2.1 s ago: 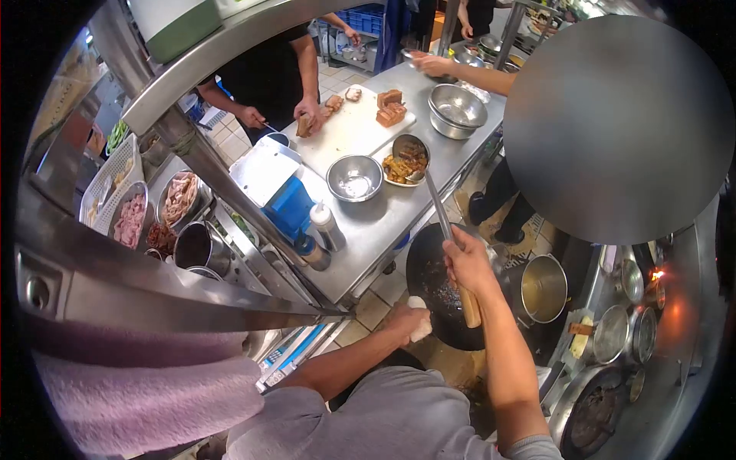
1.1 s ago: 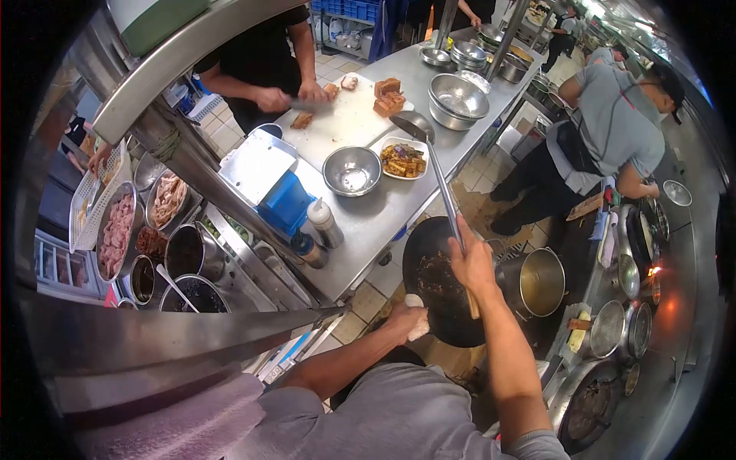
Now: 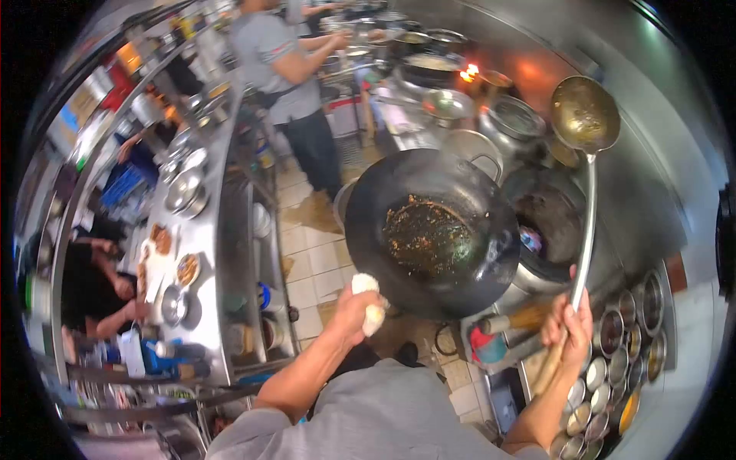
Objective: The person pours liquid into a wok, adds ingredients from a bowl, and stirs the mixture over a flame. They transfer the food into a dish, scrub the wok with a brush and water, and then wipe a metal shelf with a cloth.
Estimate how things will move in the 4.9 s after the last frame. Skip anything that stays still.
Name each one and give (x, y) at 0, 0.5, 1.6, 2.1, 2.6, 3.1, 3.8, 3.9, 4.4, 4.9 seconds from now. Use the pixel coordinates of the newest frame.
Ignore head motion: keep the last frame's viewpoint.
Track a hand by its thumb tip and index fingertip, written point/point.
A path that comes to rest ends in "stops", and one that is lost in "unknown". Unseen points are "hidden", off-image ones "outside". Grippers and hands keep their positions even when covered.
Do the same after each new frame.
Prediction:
black wok: (431, 233) (531, 221) (544, 208) (542, 211) (542, 211) (542, 211) (541, 214) (539, 212) (543, 221) (543, 221)
long metal ladle with wooden grip: (589, 219) (578, 274) (541, 134) (523, 116) (519, 147) (517, 226) (523, 245) (529, 216) (512, 124) (515, 109)
white cloth: (369, 304) (475, 247) (502, 218) (415, 218) (406, 215) (494, 220) (498, 222) (488, 215) (378, 212) (377, 197)
left hand: (379, 299)/(374, 289) (483, 246)/(481, 245) (510, 214)/(504, 218) (422, 214)/(420, 213) (411, 209)/(416, 212) (499, 203)/(499, 223) (508, 214)/(491, 216) (498, 210)/(485, 213) (386, 210)/(380, 208) (382, 196)/(381, 190)
right hand: (558, 309)/(564, 277) (510, 326)/(518, 324) (536, 154)/(538, 157) (527, 125)/(529, 127) (529, 174)/(522, 167) (498, 268)/(497, 263) (464, 290)/(470, 293) (477, 262)/(484, 263) (491, 138)/(491, 142) (510, 112)/(514, 118)

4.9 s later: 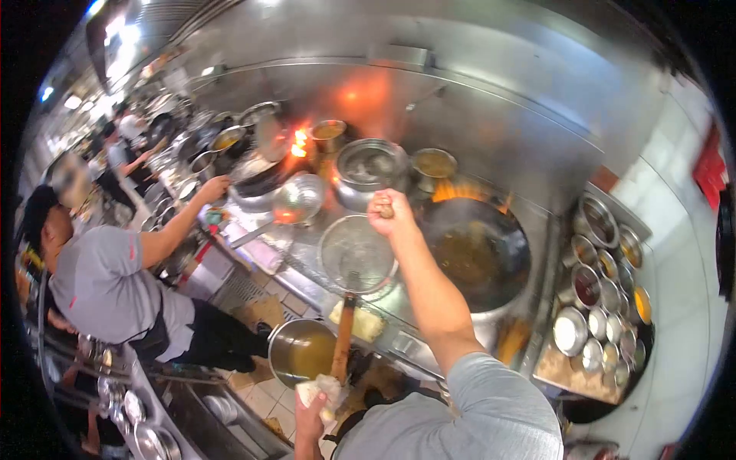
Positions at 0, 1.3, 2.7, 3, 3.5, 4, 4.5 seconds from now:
long metal ladle with wooden grip: (383, 184) (470, 304) (362, 292) (362, 293) (360, 303) (362, 306) (365, 299)
white cloth: (320, 394) (447, 339) (381, 361) (384, 363) (390, 374) (389, 374) (387, 366)
bamboo wok brush: (512, 342) (512, 348) (502, 248) (479, 273) (456, 262) (441, 264) (447, 275)
left hand: (324, 395)/(316, 381) (430, 321)/(465, 321) (394, 371)/(376, 351) (389, 372)/(381, 350) (397, 383)/(385, 365) (399, 382)/(385, 364) (401, 377)/(386, 358)
right hand: (379, 191)/(387, 196) (490, 373)/(511, 359) (507, 269)/(509, 265) (495, 296)/(494, 287) (468, 286)/(470, 281) (454, 272)/(454, 265) (460, 290)/(463, 278)

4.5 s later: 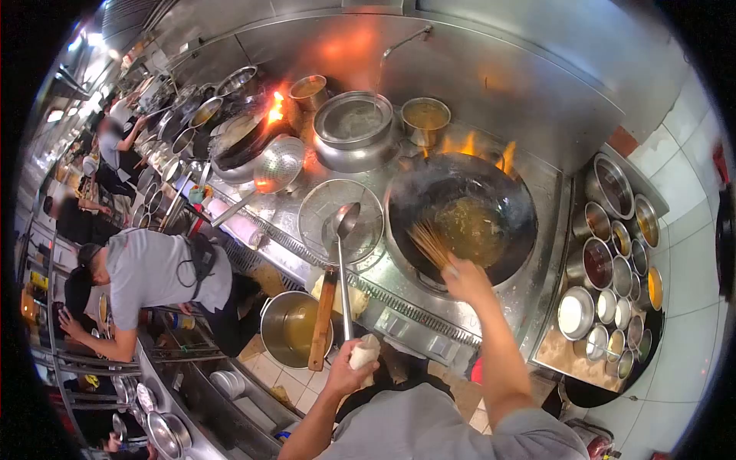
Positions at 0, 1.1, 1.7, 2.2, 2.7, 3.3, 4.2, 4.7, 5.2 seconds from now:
black wok: (461, 222) (461, 222) (461, 222) (461, 222) (461, 222) (462, 223) (448, 254) (469, 257) (482, 253)
long metal ladle with wooden grip: (343, 276) (403, 268) (352, 274) (353, 268) (359, 272) stops
white cloth: (365, 354) (371, 381) (343, 343) (358, 337) (401, 314) (416, 281) (382, 307) (401, 305) (416, 293)
bamboo wok brush: (434, 250) (504, 216) (435, 218) (479, 212) (499, 191) (540, 300) (533, 343) (499, 347) (495, 334)
left hand: (379, 366)/(364, 344) (377, 400)/(373, 375) (347, 352)/(346, 332) (363, 333)/(358, 324) (390, 296)/(400, 302) (428, 277)/(418, 273) (399, 312)/(381, 297) (416, 320)/(396, 299) (428, 307)/(404, 285)
right hand: (448, 270)/(453, 252) (508, 244)/(508, 228) (442, 247)/(443, 236) (478, 241)/(479, 231) (498, 225)/(495, 203) (513, 327)/(525, 305) (511, 360)/(519, 342) (479, 366)/(488, 345) (476, 359)/(484, 337)

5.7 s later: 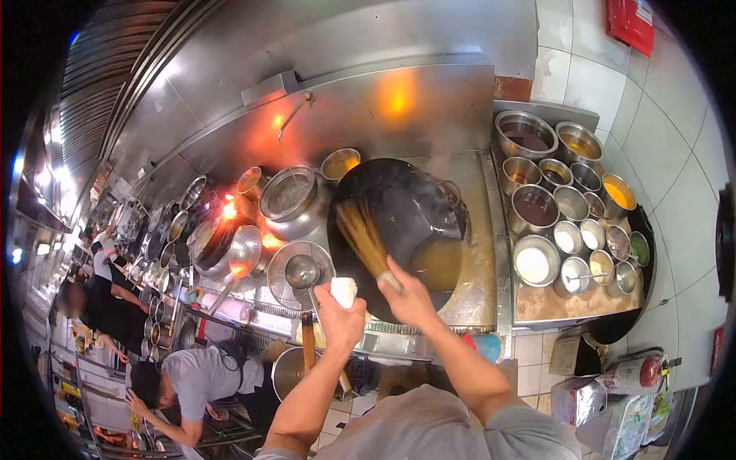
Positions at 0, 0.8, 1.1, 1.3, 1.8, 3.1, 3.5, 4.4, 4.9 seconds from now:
long metal ladle with wooden grip: (313, 299) (313, 299) (313, 299) (313, 299) (313, 299) (283, 224) (273, 221) (371, 293) (365, 264)
white cloth: (344, 292) (339, 296) (333, 291) (328, 294) (361, 300) (290, 373) (268, 369) (323, 348) (313, 350)
bamboo wok brush: (366, 243) (403, 231) (435, 279) (485, 261) (470, 292) (464, 298) stops
left hand: (356, 300)/(333, 286) (352, 301)/(328, 287) (346, 296)/(323, 284) (339, 298)/(319, 290) (366, 297)/(354, 301) (283, 370)/(295, 361) (267, 369)/(269, 359) (314, 348)/(332, 335) (306, 346)/(321, 338)
right hand: (385, 280)/(396, 256) (404, 261)/(416, 243) (442, 306)/(449, 285) (488, 291)/(496, 274) (446, 341)/(446, 329) (284, 241)/(286, 245) (271, 230)/(271, 232) (384, 357)/(387, 348) (388, 354)/(392, 339)

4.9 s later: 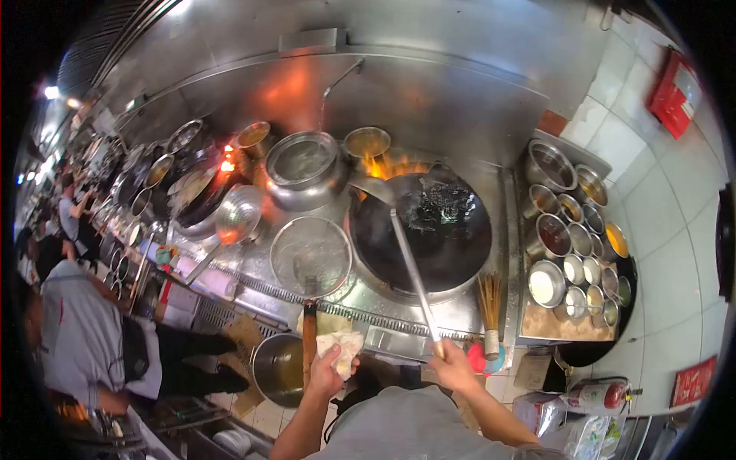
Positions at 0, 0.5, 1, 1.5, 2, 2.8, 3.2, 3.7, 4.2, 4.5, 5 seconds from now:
black wok: (421, 231) (421, 231) (421, 231) (423, 231) (426, 231) (429, 231) (430, 233) (422, 238) (406, 246) (422, 240) (445, 230)
long metal ladle with wooden grip: (409, 260) (337, 304) (334, 295) stops
white cloth: (342, 351) (347, 376) (396, 314) (396, 292) (398, 292) (391, 294) (393, 293) (389, 296) (358, 292) (365, 290) (382, 280)
bamboo wok brush: (490, 313) (490, 313) (494, 303) (452, 236) (456, 253) (524, 178) (508, 241) (491, 310) (492, 307) (451, 295) (434, 281)
left hand: (337, 346)/(349, 336) (347, 370)/(347, 361) (380, 294)/(396, 303) (407, 282)/(391, 286) (405, 284)/(391, 286) (396, 288)/(394, 287) (399, 287)/(397, 286) (399, 290)/(384, 290) (369, 298)/(351, 290) (377, 298)/(361, 282) (392, 288)/(376, 269)
right hand: (431, 360)/(435, 344) (366, 357)/(366, 357) (485, 340)/(507, 317) (463, 250)/(463, 244) (468, 260)/(467, 253) (533, 197)/(531, 199) (502, 261)/(507, 251) (497, 345)/(505, 328) (497, 345)/(505, 329) (461, 336)/(468, 317) (442, 317)/(446, 302)

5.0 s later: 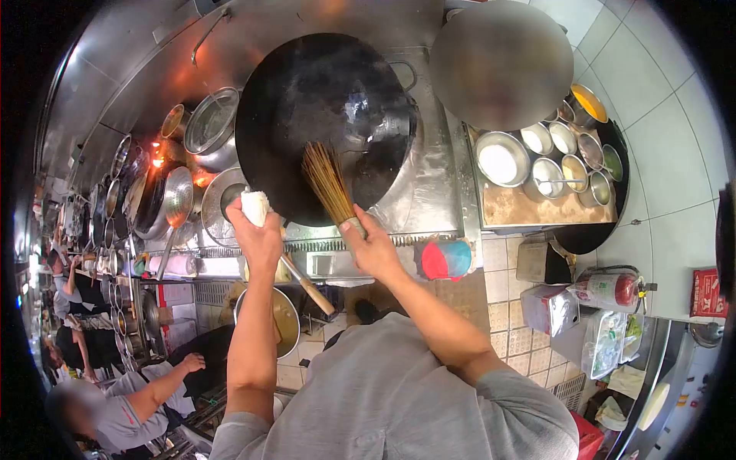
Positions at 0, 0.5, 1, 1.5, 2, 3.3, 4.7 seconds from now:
black wok: (324, 129) (345, 121) (306, 153) (318, 140) (321, 139) stops
white cloth: (255, 208) (274, 217) (254, 226) (290, 207) (289, 206) (415, 258) (390, 273)
bamboo wok brush: (331, 187) (348, 193) (418, 99) (311, 34) (375, 30) (402, 84) (352, 198)
left hand: (269, 213)/(247, 200) (291, 226)/(259, 202) (274, 230)/(256, 225) (307, 205)/(294, 212) (308, 203)/(294, 212) (419, 274)/(432, 260) (243, 325)/(237, 322)
right hand: (348, 227)/(357, 207) (366, 216)/(365, 204) (439, 135)/(440, 125) (327, 54)/(336, 45) (387, 52)/(394, 50) (423, 106)/(424, 88) (394, 229)/(386, 200)

